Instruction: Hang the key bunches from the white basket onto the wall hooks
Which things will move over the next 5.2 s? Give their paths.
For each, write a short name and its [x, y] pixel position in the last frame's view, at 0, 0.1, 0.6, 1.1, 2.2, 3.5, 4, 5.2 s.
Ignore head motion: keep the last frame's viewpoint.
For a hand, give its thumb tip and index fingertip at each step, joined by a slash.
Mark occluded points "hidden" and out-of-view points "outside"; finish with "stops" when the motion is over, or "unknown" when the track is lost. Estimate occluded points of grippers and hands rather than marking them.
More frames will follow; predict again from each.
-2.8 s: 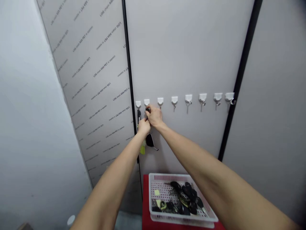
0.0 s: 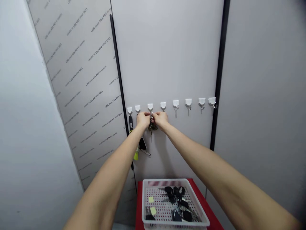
small bunch of black-headed keys: [170, 192] [170, 192] [170, 192] [175, 196] [187, 195] [164, 118] [165, 121] [165, 121]
keys with silver clip: [176, 214] [176, 214] [176, 214] [176, 214] [176, 214] [176, 214] [176, 214] [168, 201]
left hand: [150, 117]/[151, 115] [150, 119]/[151, 116] [158, 170]/[160, 164] [171, 196]/[174, 193] [189, 188]/[183, 186] [164, 122]/[164, 116] [166, 159]/[166, 151] [166, 201]/[165, 190]
right hand: [152, 115]/[151, 117] [152, 116]/[151, 118] [170, 168]/[168, 169] [180, 196]/[175, 193] [183, 190]/[178, 186] [167, 112]/[165, 114] [175, 146]/[172, 144] [175, 203]/[170, 196]

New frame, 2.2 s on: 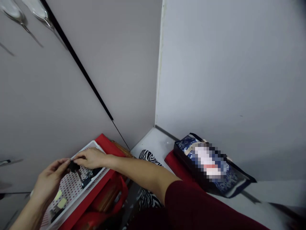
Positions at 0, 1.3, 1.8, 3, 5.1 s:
small bunch of black-headed keys: [74, 167] outside outside stops
keys with silver clip: [66, 197] [66, 197] [66, 197] [62, 189] [7, 78]
left hand: [73, 160]/[70, 161] outside outside [51, 197]/[46, 187] outside
right hand: [73, 163]/[72, 161] outside [13, 129]/[12, 127] [69, 182]/[66, 179] outside

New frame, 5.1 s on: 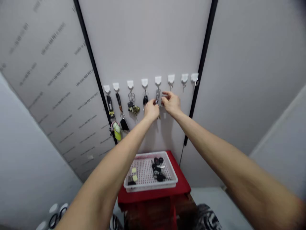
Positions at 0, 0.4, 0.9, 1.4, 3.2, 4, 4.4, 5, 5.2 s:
thick bunch of black car keys: [159, 174] [159, 174] [155, 172] [154, 171] [170, 99] stops
fanned bunch of black-headed keys: hidden hidden hidden hidden hidden [154, 169] [152, 169] [160, 153] [165, 146]
left hand: [157, 105]/[159, 101] [150, 164]/[153, 161] [152, 177]/[154, 173] [150, 173]/[153, 168] [170, 113]/[165, 105] [150, 174]/[153, 172] [153, 175]/[153, 168] [161, 157]/[162, 154] [163, 147]/[166, 145]
right hand: [162, 98]/[162, 94] [162, 167]/[158, 166] [158, 175]/[155, 173] [155, 173]/[154, 173] [176, 92]/[173, 94] [156, 168]/[153, 169] [155, 169]/[154, 170] [165, 149]/[165, 151] [170, 141]/[170, 144]

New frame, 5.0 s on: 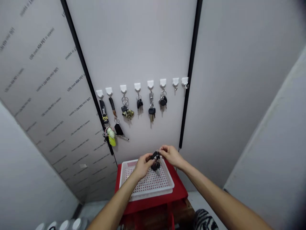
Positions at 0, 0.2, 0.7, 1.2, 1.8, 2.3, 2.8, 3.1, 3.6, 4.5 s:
fanned bunch of black-headed keys: [155, 157] [160, 149] [170, 123] [176, 94] [175, 97] stops
round-headed black keys on a ring: [156, 166] [156, 166] [156, 166] [156, 166] [156, 166] [152, 168] [160, 159] [174, 129] [187, 93] [183, 97]
left hand: [156, 160]/[157, 157] [158, 150]/[160, 148] [164, 132]/[166, 124] [173, 99]/[173, 95] [150, 160]/[151, 152] [147, 177]/[149, 173] [158, 162]/[158, 154] [175, 133]/[176, 128] [189, 101]/[187, 95] [136, 148]/[132, 137]
right hand: [159, 151]/[160, 154] [164, 144]/[164, 146] [173, 116]/[174, 120] [179, 89]/[178, 90] [165, 145]/[162, 144] [156, 167]/[154, 168] [161, 153]/[158, 152] [179, 122]/[178, 121] [192, 87]/[189, 86] [152, 154]/[146, 146]

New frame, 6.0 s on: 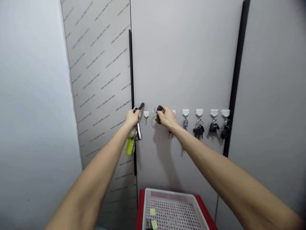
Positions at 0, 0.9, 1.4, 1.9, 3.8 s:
keys with black lanyard and neon shoe charm: [131, 137] [123, 137] [141, 171] [164, 214] [148, 213]
black key fob with braided leather strap: [138, 125] [132, 127] [147, 157] [169, 198] hidden
brass key bunch with large rings: [159, 116] [167, 145] [179, 174] [185, 215] [186, 229]
left hand: [139, 113]/[139, 115] [138, 116]/[135, 120] unknown
right hand: [159, 112]/[158, 115] [167, 141]/[166, 144] [179, 170]/[180, 173] [188, 207]/[187, 210] [200, 202]/[195, 198]

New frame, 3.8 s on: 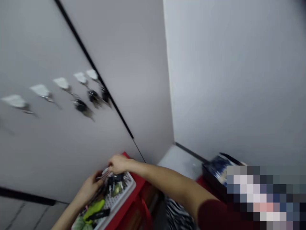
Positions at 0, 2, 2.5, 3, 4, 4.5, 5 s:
round-headed black keys on a ring: [105, 95] hidden hidden [100, 156] hidden hidden hidden

